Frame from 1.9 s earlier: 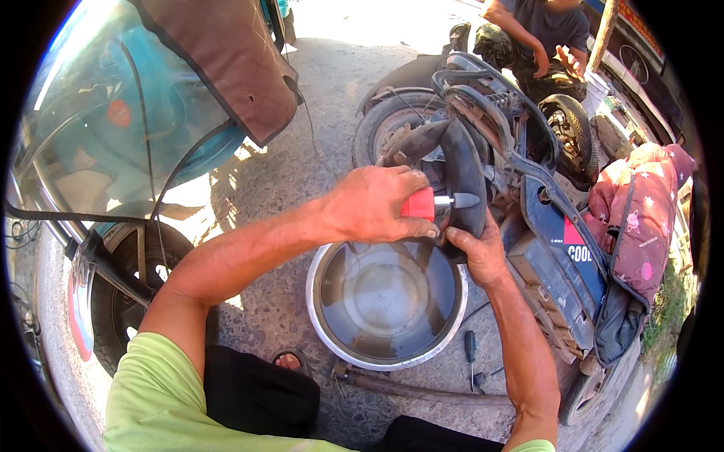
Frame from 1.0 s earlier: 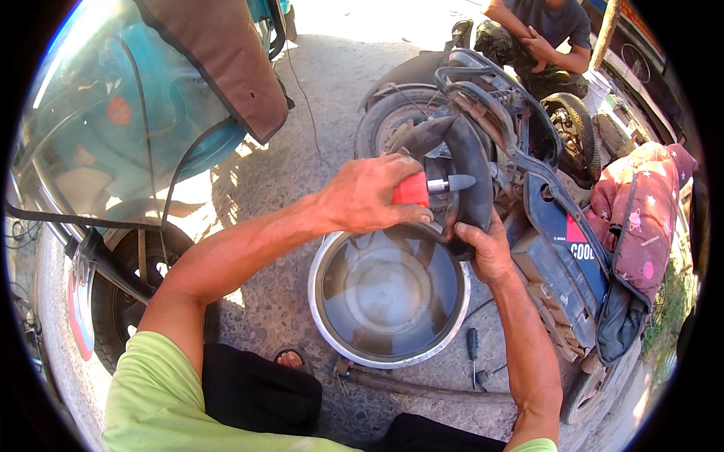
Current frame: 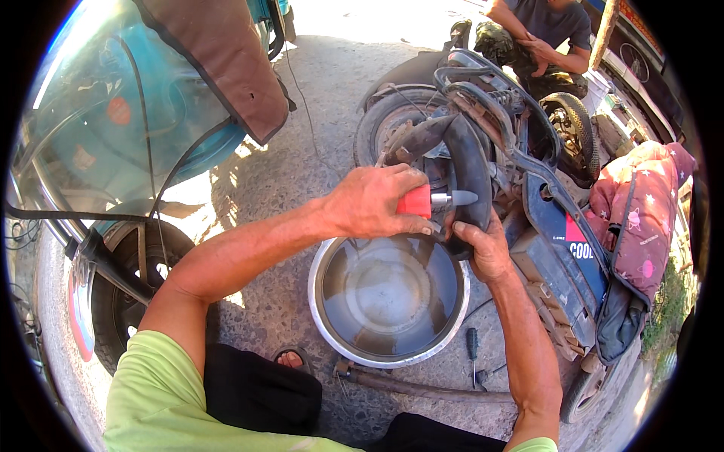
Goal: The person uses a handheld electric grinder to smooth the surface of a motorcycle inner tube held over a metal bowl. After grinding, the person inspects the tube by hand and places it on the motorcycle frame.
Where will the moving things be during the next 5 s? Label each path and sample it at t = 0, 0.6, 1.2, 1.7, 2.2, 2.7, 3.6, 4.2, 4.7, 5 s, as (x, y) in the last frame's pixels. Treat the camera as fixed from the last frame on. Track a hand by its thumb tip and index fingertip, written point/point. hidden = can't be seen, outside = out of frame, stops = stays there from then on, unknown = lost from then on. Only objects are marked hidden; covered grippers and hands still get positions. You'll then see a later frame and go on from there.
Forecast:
red handheld electric grinder: (414, 201) (406, 201) (406, 208) (399, 195) (394, 198) (401, 199) (392, 198) stops
black rubber inner tube: (468, 158) (467, 156) (458, 157) (455, 157) (450, 158) stops
left hand: (421, 233)/(421, 181) (412, 234)/(412, 184) (413, 241)/(411, 188) (408, 226)/(393, 178) (405, 230)/(389, 179) (411, 228)/(393, 182) (400, 232)/(386, 178) stops
right hand: (455, 225)/(456, 201) (455, 225)/(455, 202) (442, 226)/(451, 196) (439, 229)/(450, 195) (434, 230)/(450, 189) stops

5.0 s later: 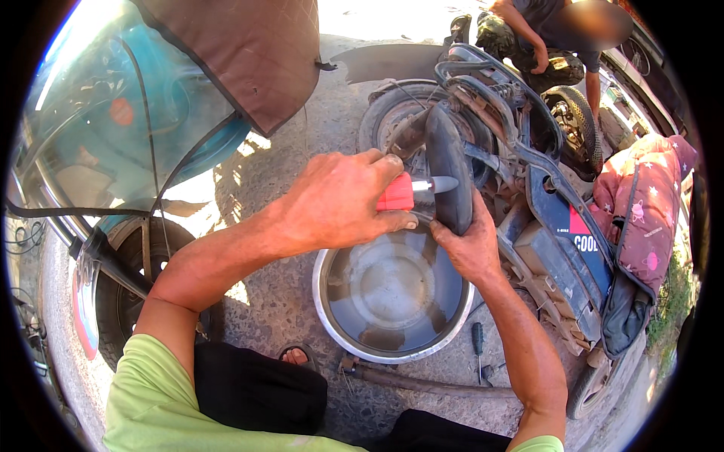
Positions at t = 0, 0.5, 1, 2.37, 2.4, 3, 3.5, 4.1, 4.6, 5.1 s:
black rubber inner tube: (447, 151) (446, 152) (447, 150) (447, 148) (447, 148) (464, 149) (467, 150) (465, 150) stops
right hand: (434, 223)/(455, 177) (433, 224)/(456, 177) (434, 223)/(455, 177) (435, 223)/(454, 178) (434, 223)/(454, 178) (451, 219)/(456, 189) (453, 217)/(457, 192) (453, 219)/(457, 193) (451, 220)/(454, 194) (447, 223)/(452, 194)

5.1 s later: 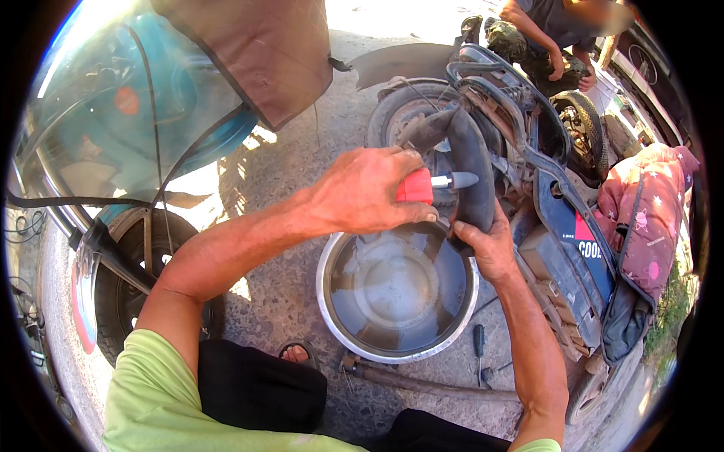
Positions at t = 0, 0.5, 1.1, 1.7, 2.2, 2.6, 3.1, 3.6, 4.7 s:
red handheld electric grinder: (415, 186) (420, 190) (405, 192) (405, 195) (410, 194) (400, 194) (400, 193) (402, 195) (404, 203)
black rubber inner tube: (471, 151) (466, 155) (465, 155) (458, 154) stops
left hand: (426, 219)/(408, 174) (430, 221)/(413, 179) (416, 225)/(393, 183) (417, 229)/(397, 182) (421, 228)/(400, 182) (411, 229)/(391, 177) (412, 229)/(389, 181) (413, 230)/(392, 185) (413, 236)/(396, 187)
right hand: (455, 225)/(461, 195) (452, 229)/(460, 196) (453, 228)/(461, 195) (445, 228)/(459, 187) (441, 228)/(457, 184) stops

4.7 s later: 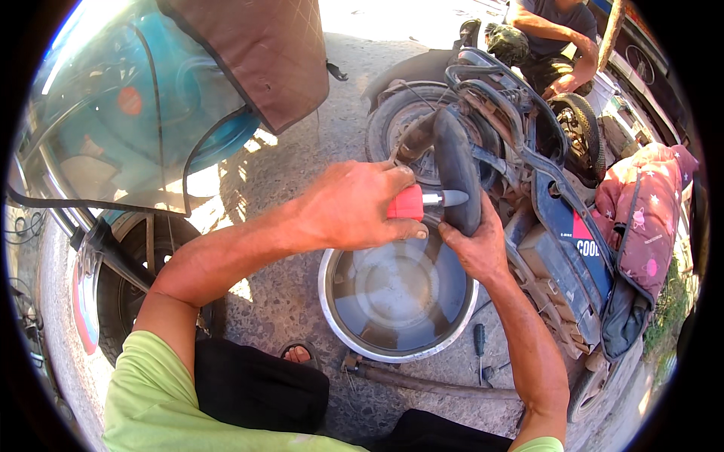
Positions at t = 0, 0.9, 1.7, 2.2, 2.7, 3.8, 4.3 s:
red handheld electric grinder: (406, 202) (408, 206) (409, 205) (405, 182) (416, 184) stops
black rubber inner tube: (454, 154) (455, 154) (455, 151) (475, 149) stops
left hand: (415, 235)/(398, 187) (413, 238)/(398, 192) (417, 237)/(400, 190) (419, 216)/(401, 171) (425, 216)/(413, 170) (425, 219)/(412, 177) (424, 217)/(411, 175)
right hand: (442, 226)/(459, 180) (442, 224)/(457, 179) (442, 224)/(458, 181) (462, 216)/(467, 189) (465, 217)/(466, 193) stops

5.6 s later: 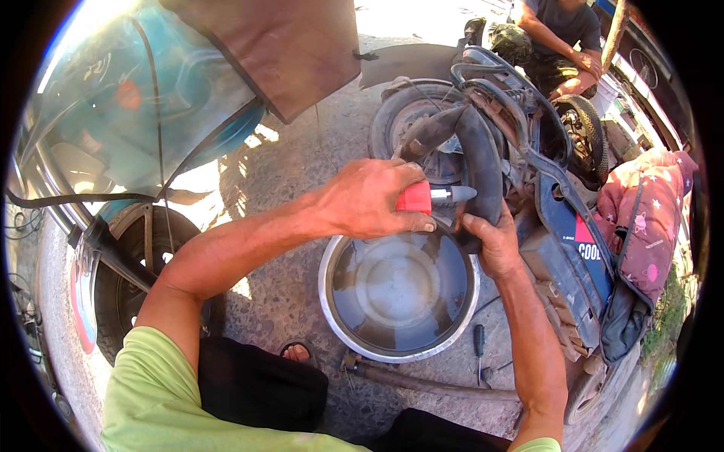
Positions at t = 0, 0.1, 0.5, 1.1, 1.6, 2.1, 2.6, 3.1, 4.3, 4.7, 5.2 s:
black rubber inner tube: (480, 150) (480, 151) (478, 153) (472, 151) (467, 150) (464, 150) (462, 152) (466, 152) (477, 154) stops
left hand: (424, 229)/(411, 190) (428, 231)/(408, 191) (427, 235)/(410, 194) (437, 240)/(423, 192) (418, 236)/(404, 187) (418, 240)/(403, 195) (432, 239)/(408, 195) (415, 243)/(398, 197) (414, 230)/(396, 181) (420, 223)/(395, 188) (422, 225)/(397, 187)
right hand: (464, 218)/(468, 194) (464, 218)/(468, 194) (460, 219)/(465, 196) (453, 220)/(463, 191) (450, 219)/(461, 188) (446, 220)/(461, 185) (445, 221)/(462, 182) (448, 219)/(464, 181) (459, 221)/(468, 192) stops

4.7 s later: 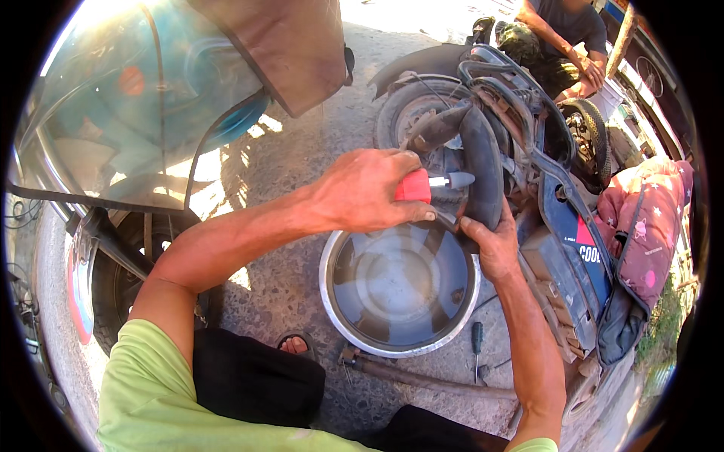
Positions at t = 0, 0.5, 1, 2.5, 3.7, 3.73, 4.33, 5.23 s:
red handheld electric grinder: (413, 186) (414, 186) (419, 186) (412, 187) (415, 185) (415, 185) (428, 187) (413, 186)
left hand: (425, 217)/(401, 181) (427, 219)/(403, 180) (431, 219)/(409, 178) (423, 219)/(401, 180) (427, 217)/(406, 177) (427, 217)/(406, 177) (436, 220)/(424, 173) (424, 218)/(409, 176)

